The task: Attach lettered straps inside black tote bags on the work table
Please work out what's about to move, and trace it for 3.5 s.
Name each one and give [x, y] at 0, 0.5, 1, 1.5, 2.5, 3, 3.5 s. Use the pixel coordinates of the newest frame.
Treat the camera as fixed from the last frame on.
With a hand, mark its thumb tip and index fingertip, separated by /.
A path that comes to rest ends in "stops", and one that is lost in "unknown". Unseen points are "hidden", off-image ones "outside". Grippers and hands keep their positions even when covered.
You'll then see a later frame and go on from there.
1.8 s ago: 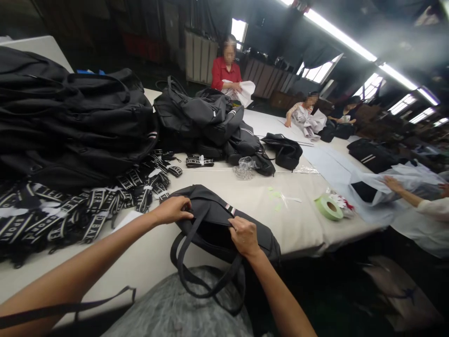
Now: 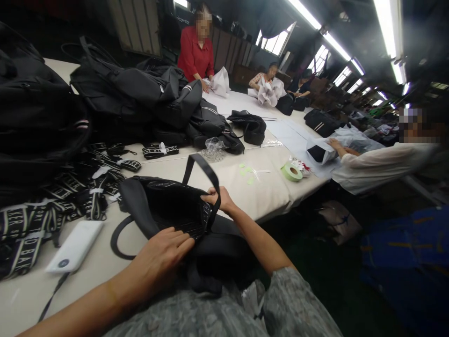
black tote bag with patterned lining: [184, 225] [195, 227] [191, 217] [184, 200] [181, 209] [166, 219] [172, 221]
right hand: [202, 197]/[208, 201] [232, 179]/[236, 181] [221, 169]/[227, 172] [222, 173]/[228, 176] [269, 247]/[265, 247] [183, 183]/[190, 187] [174, 219]/[181, 214]

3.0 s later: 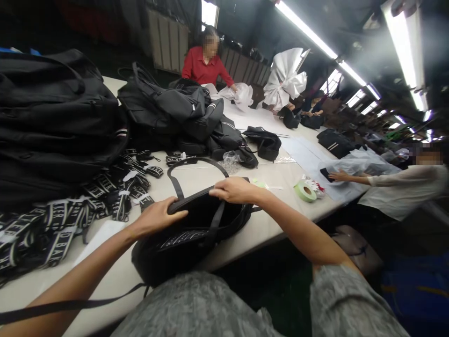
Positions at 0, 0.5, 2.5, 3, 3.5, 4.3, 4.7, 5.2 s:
black tote bag with patterned lining: [191, 229] [196, 232] hidden [182, 223] [200, 223] [213, 226] [213, 223] [214, 220]
bundled black lettered strap: [140, 196] [140, 196] [140, 196] [140, 196] [140, 196] [140, 196] [147, 190] [156, 181]
right hand: [211, 196]/[216, 200] [193, 229]/[199, 224] [280, 184]/[277, 183] [261, 199]/[261, 197] [264, 190]/[262, 191] [184, 191]/[180, 191] unknown

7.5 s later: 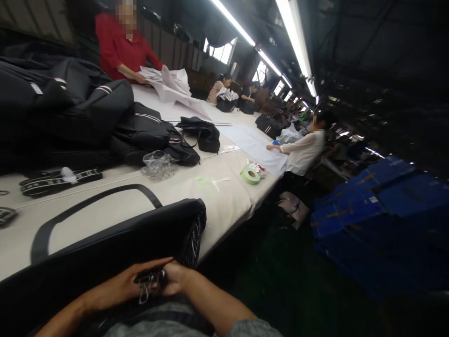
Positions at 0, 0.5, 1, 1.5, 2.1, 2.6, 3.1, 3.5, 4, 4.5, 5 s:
bundled black lettered strap: [150, 282] [147, 271] [135, 275] [130, 285] [133, 285] [119, 293] [123, 293] [118, 296] [115, 292] [119, 294] [115, 296]
thin white plastic tag fastener: hidden hidden [216, 190] [214, 200] [213, 184] [128, 254] [134, 258] [160, 227] [139, 237] [138, 243] [123, 253]
left hand: [156, 284]/[173, 262] [156, 253]/[157, 254] [144, 244]/[145, 248] [137, 248]/[139, 252] [136, 252]/[139, 253] [117, 259]/[127, 265] [128, 261]/[135, 260] [125, 259]/[126, 268] [117, 257]/[119, 265] [126, 259]/[126, 267] [111, 261]/[125, 266]
right hand: [142, 271]/[141, 278] [213, 187]/[212, 188] [216, 191]/[217, 192] [213, 199]/[212, 201] [214, 178]/[212, 179] [138, 242]/[136, 241] [155, 236]/[148, 237] [203, 191]/[199, 190] [196, 187]/[197, 190] [152, 215]/[150, 217] [135, 247]/[132, 252]

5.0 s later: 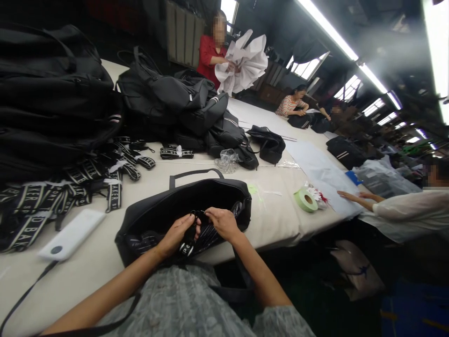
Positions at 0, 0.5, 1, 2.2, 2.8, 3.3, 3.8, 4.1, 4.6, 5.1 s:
bundled black lettered strap: [188, 241] [188, 244] [192, 248] [192, 231] [190, 231] [188, 232] [189, 234] [190, 232] [192, 237] [184, 227]
thin white plastic tag fastener: [201, 214] [200, 218] [201, 227] [209, 206] [202, 206] [198, 214] [197, 213] [198, 214] [199, 218] [198, 204]
left hand: [196, 215]/[200, 224] [200, 219]/[201, 228] [207, 226]/[202, 233] [196, 222]/[199, 222] [197, 216]/[197, 219] [195, 213]/[198, 213] [197, 216]/[199, 214] [195, 214]/[196, 211] [201, 218]/[197, 221] [182, 201]/[178, 205]
right hand: [207, 214]/[203, 217] [204, 221]/[197, 207] [202, 227]/[200, 228] [220, 189]/[219, 189] [212, 194]/[211, 195] [205, 216]/[204, 218] [199, 217]/[197, 218] [201, 217]/[199, 218] [198, 222]/[197, 218] [214, 197]/[214, 197]

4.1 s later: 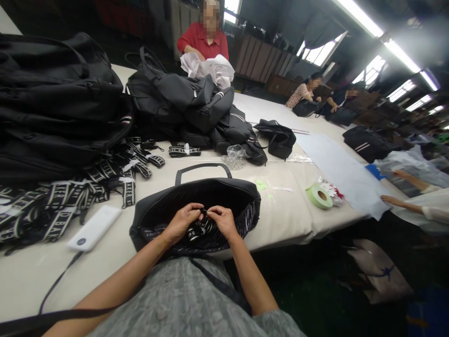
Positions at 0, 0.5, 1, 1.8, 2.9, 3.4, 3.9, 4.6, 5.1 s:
black tote bag with patterned lining: [196, 217] [196, 217] [196, 217] [196, 217] [196, 217] [200, 207] stops
bundled black lettered strap: [198, 227] [200, 232] [191, 222] [199, 220] [206, 214] stops
thin white plastic tag fastener: [205, 210] [206, 214] [205, 201] [216, 196] [214, 194] [225, 196] stops
left hand: [202, 210]/[203, 207] [208, 214]/[204, 217] [189, 197]/[186, 201] [213, 195]/[210, 198] [212, 194]/[212, 196] [222, 194]/[224, 193] stops
right hand: [208, 213]/[206, 214] [205, 218]/[204, 214] [220, 193]/[221, 193] [224, 197]/[225, 193] [219, 187]/[221, 188] [227, 196]/[224, 197] stops

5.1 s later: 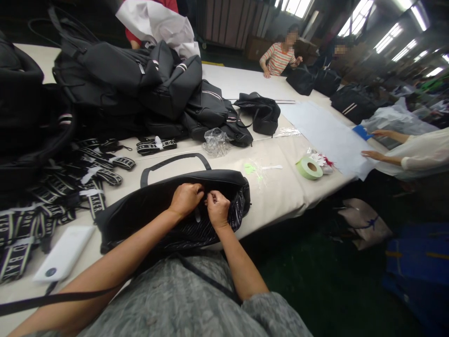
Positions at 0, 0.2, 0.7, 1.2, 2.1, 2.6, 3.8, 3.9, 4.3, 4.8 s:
black tote bag with patterned lining: [174, 213] [173, 214] [174, 214] [175, 213] [175, 211] [174, 207] [174, 206] [173, 205] [169, 204] [167, 205]
thin white plastic tag fastener: [206, 194] [206, 194] [206, 193] [207, 192] [207, 184] [205, 182] [201, 179] [202, 178] [202, 177] [208, 176]
left hand: [201, 192]/[203, 190] [201, 191]/[203, 190] [201, 192]/[202, 190] [201, 191]/[202, 194] [200, 180]/[203, 182] [199, 180]/[201, 181] [200, 178]/[205, 178] stops
right hand: [210, 193]/[207, 195] [210, 193]/[207, 195] [211, 194]/[206, 193] [210, 194]/[206, 195] [207, 185]/[207, 186] [206, 183]/[204, 184] [204, 177]/[203, 179] [203, 175]/[204, 178] [202, 176]/[203, 176] [209, 173]/[211, 176]

